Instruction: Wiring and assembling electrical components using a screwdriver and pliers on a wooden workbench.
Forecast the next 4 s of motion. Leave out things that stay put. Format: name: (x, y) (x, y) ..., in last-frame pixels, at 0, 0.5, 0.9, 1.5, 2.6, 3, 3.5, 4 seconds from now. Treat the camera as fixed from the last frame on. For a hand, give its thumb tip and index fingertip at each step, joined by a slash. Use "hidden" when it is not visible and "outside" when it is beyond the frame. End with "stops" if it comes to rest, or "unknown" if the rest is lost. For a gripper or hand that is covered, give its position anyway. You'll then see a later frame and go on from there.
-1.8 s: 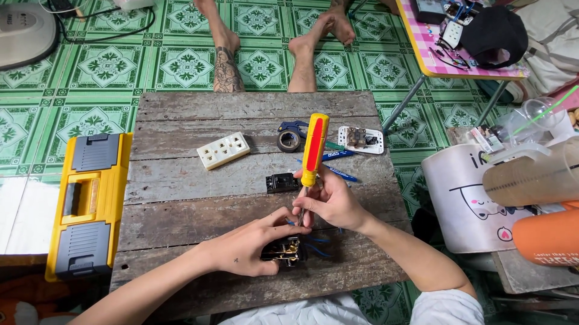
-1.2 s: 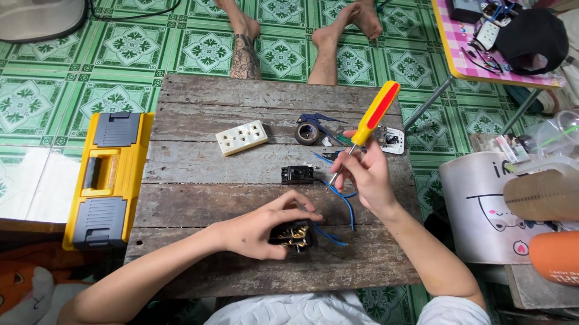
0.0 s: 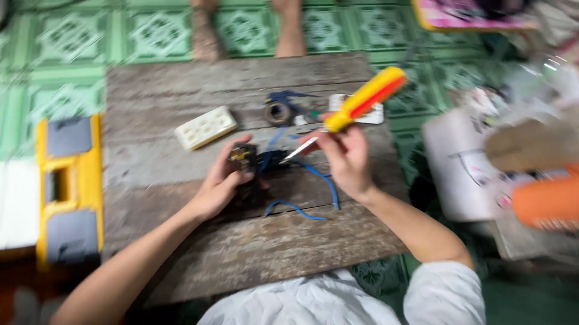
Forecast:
yellow and red screwdriver: (351, 111) (353, 160) (346, 173) (352, 181) (351, 183) (346, 200) (348, 187) (351, 185)
black socket block with brass contacts: (242, 165) (261, 166) (259, 164) (257, 166) (263, 168) stops
left hand: (245, 176)/(244, 134) (264, 176)/(259, 133) (266, 175)/(249, 126) (266, 173)/(249, 129) (270, 177)/(255, 133) (269, 179)/(260, 138) (263, 177)/(262, 141) (271, 186)/(264, 138)
right hand: (321, 136)/(318, 120) (315, 163)/(325, 156) (304, 172)/(316, 164) (307, 181)/(319, 173) (308, 183)/(318, 173) (305, 189)/(315, 181) (308, 183)/(315, 177) (309, 184)/(318, 177)

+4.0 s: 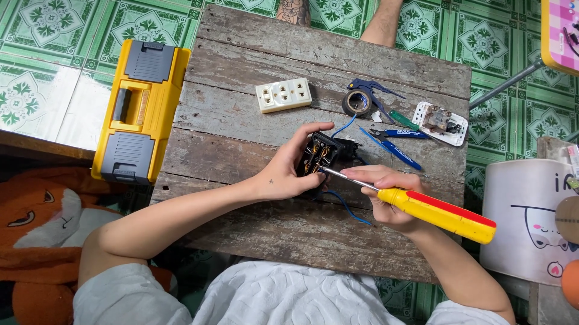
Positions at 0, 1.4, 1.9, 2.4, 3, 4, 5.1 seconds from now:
yellow and red screwdriver: (413, 205) (418, 182) (405, 169) (402, 146) (407, 156) (392, 177) (393, 170)
black socket block with brass contacts: (318, 158) (316, 158) (309, 154) (303, 145) stops
left hand: (320, 174)/(331, 123) (323, 170)/(325, 125) (317, 159)/(311, 121) (313, 155)/(299, 112) (316, 154)/(304, 115) (313, 152)/(308, 113) (315, 157)/(317, 116)
right hand: (366, 188)/(380, 184) (365, 174)/(383, 170) (422, 176)/(379, 157) (392, 156)/(483, 112) (418, 165)/(474, 148) (402, 189)/(453, 191) (400, 186)/(452, 177)

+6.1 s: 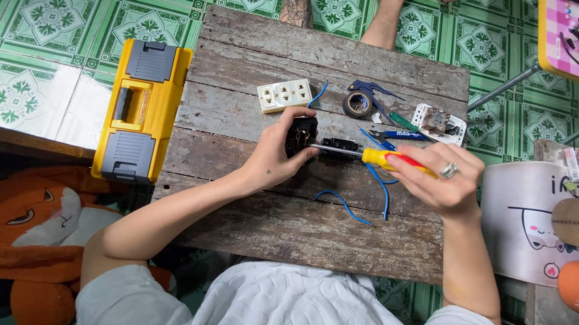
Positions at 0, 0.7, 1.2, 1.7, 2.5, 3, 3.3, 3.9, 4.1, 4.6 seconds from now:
yellow and red screwdriver: (382, 159) (377, 161) (363, 158) (376, 157) (375, 155) (373, 154) (374, 153) (366, 149) stops
right hand: (386, 161)/(388, 158) (372, 179)/(385, 154) (366, 166)/(375, 149) (377, 160)/(384, 146) (379, 155)/(386, 145) (376, 158)/(383, 146) (370, 160)/(380, 144) (367, 155)/(370, 144) (363, 151)/(365, 139) (363, 153)/(364, 140)

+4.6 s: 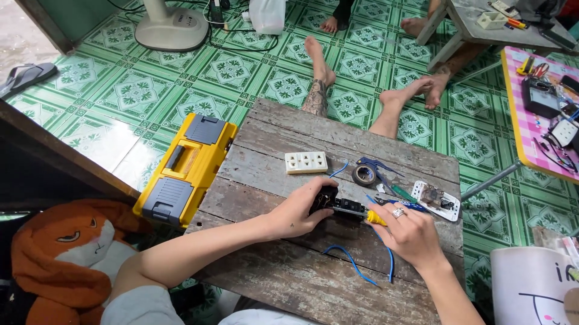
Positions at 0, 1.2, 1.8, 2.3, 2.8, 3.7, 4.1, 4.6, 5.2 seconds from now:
left hand: (329, 208)/(335, 182) (332, 212)/(336, 184) (334, 212)/(340, 184) (332, 211)/(337, 182) (334, 212)/(339, 184) (334, 216)/(343, 186) stops
right hand: (374, 218)/(374, 207) (376, 221)/(383, 212) (380, 219)/(380, 204) (380, 217)/(383, 206) (380, 219)/(384, 208) (372, 225)/(382, 216) stops

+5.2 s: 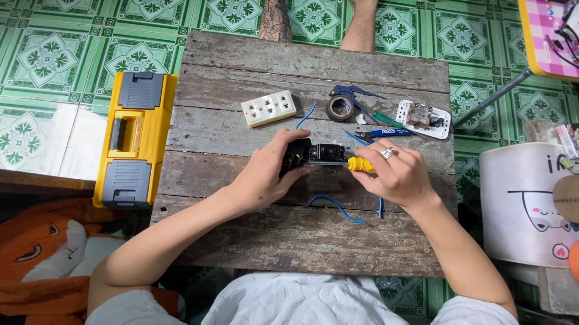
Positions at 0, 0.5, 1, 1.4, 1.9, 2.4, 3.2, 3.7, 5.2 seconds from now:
yellow and red screwdriver: (359, 164) (357, 162) (358, 165) (353, 162) (353, 162) (352, 164) (373, 147) (388, 136) (365, 155)
black socket block with brass contacts: (295, 156) (293, 154) (295, 157) (293, 153) (293, 154) (289, 151) (287, 132) (292, 133) (289, 145)
left hand: (309, 165)/(309, 128) (308, 165)/(307, 127) (307, 166)/(307, 128) (307, 162)/(304, 125) (305, 163)/(304, 125) (304, 160)/(302, 126) (276, 144)/(277, 94) (286, 150)/(276, 97) (279, 144)/(296, 132)
right hand: (347, 166)/(359, 152) (347, 167)/(354, 150) (344, 173)/(357, 155) (348, 168)/(358, 151) (349, 167)/(354, 153) (344, 166)/(346, 152) (370, 162)/(370, 133) (378, 151)/(365, 144) (362, 161)/(365, 160)

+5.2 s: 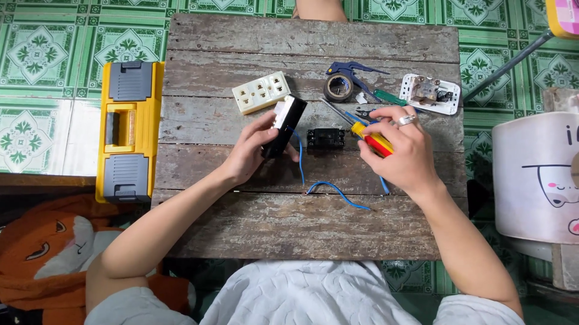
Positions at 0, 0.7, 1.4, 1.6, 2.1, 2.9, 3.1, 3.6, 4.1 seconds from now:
black socket block with brass contacts: (284, 126) (287, 136) (298, 144) (303, 145) (306, 146) (320, 170) (319, 169) (318, 155) (317, 174)
short blue wire: (338, 190) (349, 192) (370, 170) (361, 171) (348, 182) (339, 187) (336, 184) (318, 173) (299, 183)
left hand: (272, 125)/(292, 111) (291, 154)/(289, 135) (302, 164)/(299, 122) (301, 162)/(299, 126) (302, 159)/(305, 130) (323, 184)/(322, 158) (319, 185)/(320, 157) (315, 172)/(313, 146) (306, 156)/(319, 135)
right hand: (363, 139)/(367, 138) (347, 190)/(348, 187) (393, 178)/(400, 171) (380, 185)/(389, 180) (354, 189)/(361, 188) (339, 180)/(343, 173) (342, 181)/(379, 158) (318, 209)/(319, 198) (342, 170)/(337, 167)

